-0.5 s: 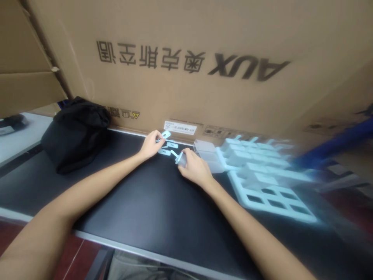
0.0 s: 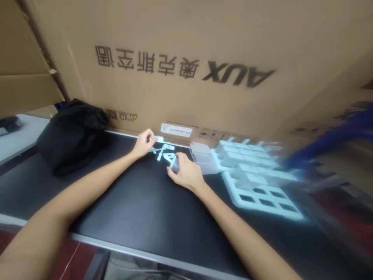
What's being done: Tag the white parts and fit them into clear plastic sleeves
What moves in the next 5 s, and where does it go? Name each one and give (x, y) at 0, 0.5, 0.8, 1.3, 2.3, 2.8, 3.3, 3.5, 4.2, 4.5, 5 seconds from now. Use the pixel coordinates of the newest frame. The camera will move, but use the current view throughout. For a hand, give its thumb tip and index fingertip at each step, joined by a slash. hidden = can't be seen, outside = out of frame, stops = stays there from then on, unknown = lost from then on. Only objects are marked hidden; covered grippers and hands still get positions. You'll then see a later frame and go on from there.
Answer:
clear plastic popsicle mold: (175, 165) (174, 163) (177, 161) (176, 161) (200, 149) (202, 152) (202, 152) (202, 152) (202, 152) hidden hidden
clear plastic popsicle mold: (248, 181) (248, 181) (248, 181) (248, 181) (248, 181) (248, 181) (248, 181) (250, 180) (251, 176) (193, 153) (184, 150)
light blue mold lid with stick: hidden hidden hidden hidden hidden hidden (254, 177) (254, 176) (259, 164) (189, 147) (171, 160)
left hand: (156, 139)/(153, 141) (149, 147)/(158, 142) (155, 149)/(160, 144) (155, 144)/(157, 142) (155, 169)/(165, 144) (171, 166)/(173, 154) (173, 158)/(168, 152) (172, 156)/(173, 148) (171, 154)/(178, 148) (171, 154)/(171, 142) (156, 145)/(155, 143)
right hand: (169, 167)/(175, 157) (167, 166)/(175, 160) (169, 162)/(176, 152) (167, 165)/(176, 146) (203, 155)/(198, 144) (218, 150)/(216, 141) unknown

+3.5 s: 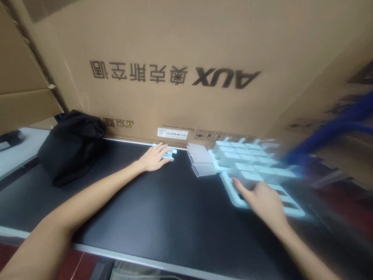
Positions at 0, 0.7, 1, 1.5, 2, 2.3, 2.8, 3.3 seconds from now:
clear plastic popsicle mold: (248, 180) (247, 175) (189, 155) (181, 153) (176, 152) (173, 148) (199, 154) (199, 159)
light blue mold lid with stick: (252, 175) (254, 163) (185, 150) (169, 164) (169, 164) (169, 164) hidden hidden
left hand: (170, 159)/(171, 152) (169, 157)/(175, 151) (168, 157)/(168, 146) (154, 149)/(153, 147) (155, 152)/(151, 150) (155, 151)/(151, 150) (160, 174)/(161, 172) (165, 175)/(165, 174)
right hand: (232, 179)/(248, 195) (229, 173)/(240, 173) (185, 160)/(190, 154) (175, 156)/(183, 151) (170, 157)/(178, 150) (169, 151)/(175, 137) (206, 161)/(201, 149) (207, 170)/(198, 159)

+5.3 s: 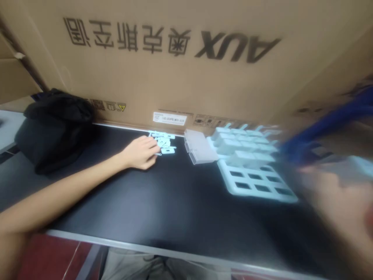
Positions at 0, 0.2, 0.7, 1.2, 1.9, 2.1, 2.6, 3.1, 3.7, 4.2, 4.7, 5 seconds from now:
clear plastic popsicle mold: (338, 171) (282, 154) (188, 132) (180, 137) (175, 138) (186, 131) (197, 136) (198, 139) hidden hidden hidden hidden
light blue mold lid with stick: (361, 166) (287, 147) (183, 126) (175, 135) (164, 143) (164, 143) hidden hidden hidden hidden hidden hidden
left hand: (156, 156)/(155, 154) (144, 156)/(144, 153) (149, 156)/(149, 158) (148, 152)/(150, 151) (150, 153)/(149, 149) (149, 150)/(147, 144) (141, 143)/(143, 141) (142, 140)/(142, 138) (181, 142)/(178, 143) (187, 146)/(185, 146) (189, 150)/(186, 150) (189, 151)/(187, 152)
right hand: (304, 168)/(302, 163) (262, 159)/(263, 157) (179, 134)/(190, 126) (180, 141)/(183, 132) (173, 141)/(177, 132) (179, 135)/(189, 126) (197, 136)/(196, 128) (203, 136)/(206, 133) (198, 163)/(204, 155) (201, 162)/(201, 156) (203, 164)/(209, 161) (204, 167)/(208, 169)

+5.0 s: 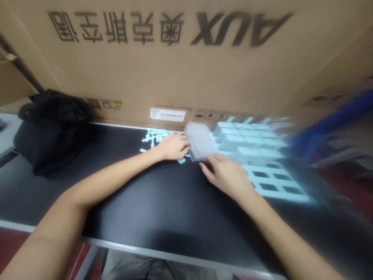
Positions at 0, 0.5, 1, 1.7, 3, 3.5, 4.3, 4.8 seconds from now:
clear plastic popsicle mold: hidden hidden hidden hidden hidden hidden (205, 177) (187, 183)
light blue mold lid: hidden hidden hidden hidden hidden hidden (201, 169) (179, 182)
left hand: (189, 147)/(187, 148) (188, 146)/(187, 145) (188, 147)/(188, 146) (187, 146)/(188, 146) (166, 155)/(163, 154) (158, 152)/(159, 151) (168, 161)/(167, 162) (166, 127)/(155, 139)
right hand: (204, 163)/(209, 166) (205, 163)/(208, 165) (205, 163)/(209, 166) (212, 156)/(211, 158) unknown

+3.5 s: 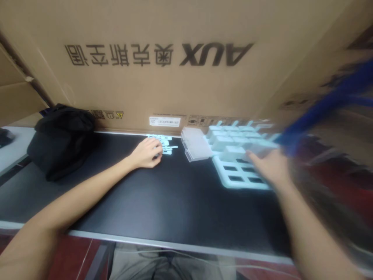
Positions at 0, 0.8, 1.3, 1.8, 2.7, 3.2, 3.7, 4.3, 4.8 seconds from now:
clear plastic popsicle mold: hidden (201, 174) (186, 182) (185, 182) (189, 186) (188, 183) (186, 181) stops
light blue mold lid: hidden (197, 168) (179, 181) (178, 181) (181, 186) (180, 184) (171, 147) hidden hidden
left hand: (159, 156)/(159, 155) (168, 163)/(167, 164) (164, 133)/(156, 144) (156, 140)/(157, 137) (185, 182)/(187, 179) (184, 180)/(184, 176) (175, 153)/(168, 145) (166, 147)/(172, 148) (166, 141)/(176, 140)

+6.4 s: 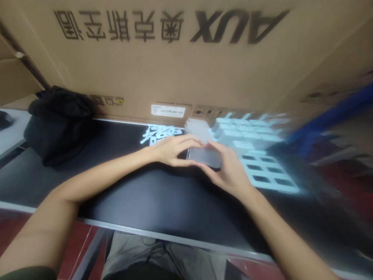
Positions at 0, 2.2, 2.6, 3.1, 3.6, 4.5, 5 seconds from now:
clear plastic popsicle mold: (204, 156) (201, 141) stops
left hand: (194, 165)/(206, 150) (185, 146)/(193, 145) (185, 146)/(193, 145) (188, 146)/(194, 145) (190, 145)/(194, 146) (186, 145)/(194, 144) (181, 146)/(179, 147)
right hand: (199, 163)/(205, 141) (233, 142)/(243, 145) (224, 148)/(241, 151) unknown

